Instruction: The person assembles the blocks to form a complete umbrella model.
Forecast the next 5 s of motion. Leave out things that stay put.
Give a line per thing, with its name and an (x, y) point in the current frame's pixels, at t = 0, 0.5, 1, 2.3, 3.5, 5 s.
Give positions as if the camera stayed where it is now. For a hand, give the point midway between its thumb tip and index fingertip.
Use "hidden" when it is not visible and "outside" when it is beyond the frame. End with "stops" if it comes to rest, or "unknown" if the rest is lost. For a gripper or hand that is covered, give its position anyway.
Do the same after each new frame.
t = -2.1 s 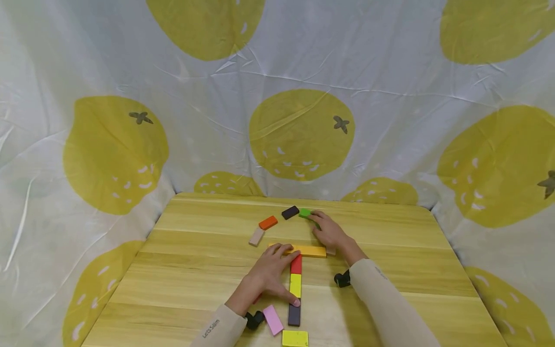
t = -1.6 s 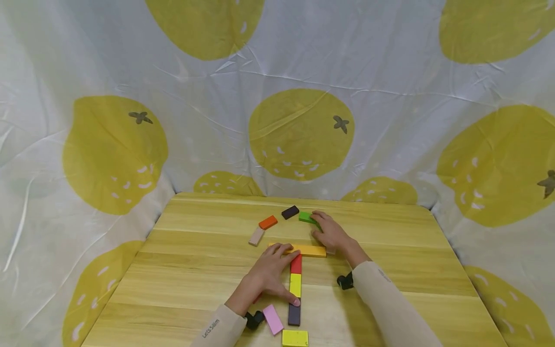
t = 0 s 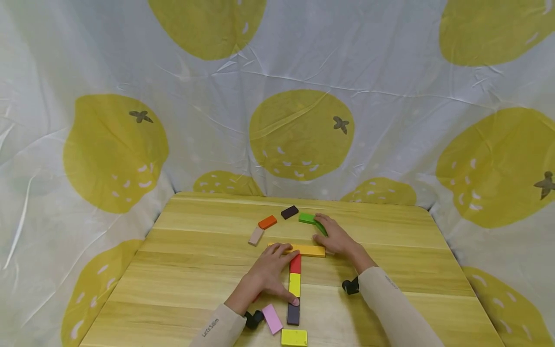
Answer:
right hand: (309, 226) (307, 227) (311, 232) (314, 239) stops

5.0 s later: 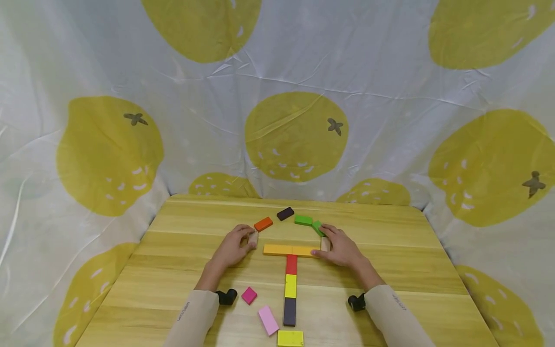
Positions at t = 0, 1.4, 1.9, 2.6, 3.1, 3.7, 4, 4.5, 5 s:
left hand: (250, 238) (254, 239) (255, 239) (254, 239) (252, 227) (256, 224) stops

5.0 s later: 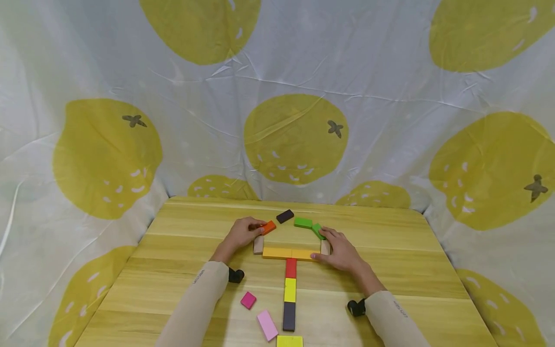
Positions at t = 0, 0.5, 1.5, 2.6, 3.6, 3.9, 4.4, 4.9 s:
left hand: (259, 227) (260, 227) (260, 228) (276, 217) stops

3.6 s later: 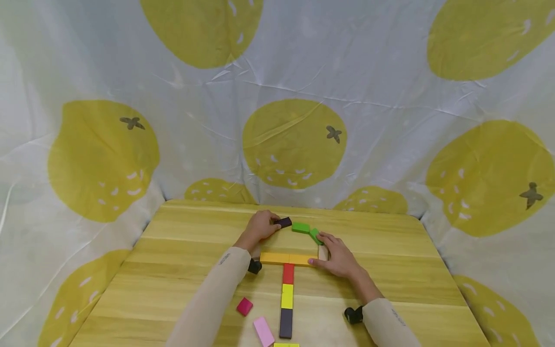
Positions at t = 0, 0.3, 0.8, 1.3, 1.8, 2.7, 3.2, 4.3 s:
left hand: (275, 224) (275, 225) (274, 227) (274, 225) (270, 224) (253, 231) (253, 241) (261, 292)
right hand: (307, 248) (307, 248) (307, 248) (308, 248) (308, 248) (308, 248) (305, 263) (280, 301)

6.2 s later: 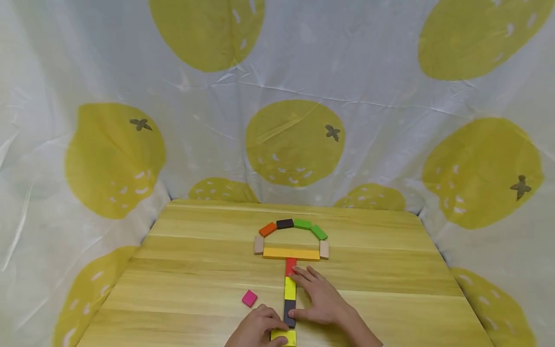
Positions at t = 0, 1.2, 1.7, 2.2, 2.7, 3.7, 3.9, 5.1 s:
yellow rectangular block: (284, 338) (272, 335) (272, 336) (276, 337) stops
left hand: (284, 339) (273, 338) (273, 339) (278, 337) (280, 337) (279, 334) (275, 325) (254, 320)

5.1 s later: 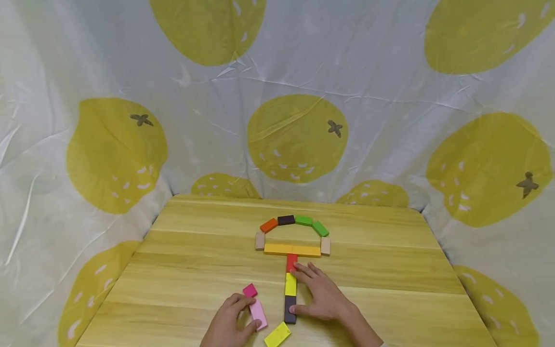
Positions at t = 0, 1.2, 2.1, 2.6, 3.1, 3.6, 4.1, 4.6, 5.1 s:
magenta square block: (250, 291) (250, 291) (250, 291) (250, 291) (250, 291) (251, 291) (255, 297) (257, 301) (257, 301)
left hand: (254, 315) (258, 320) (257, 323) (248, 303) (241, 289) (244, 290) (248, 295) (250, 298) (251, 299)

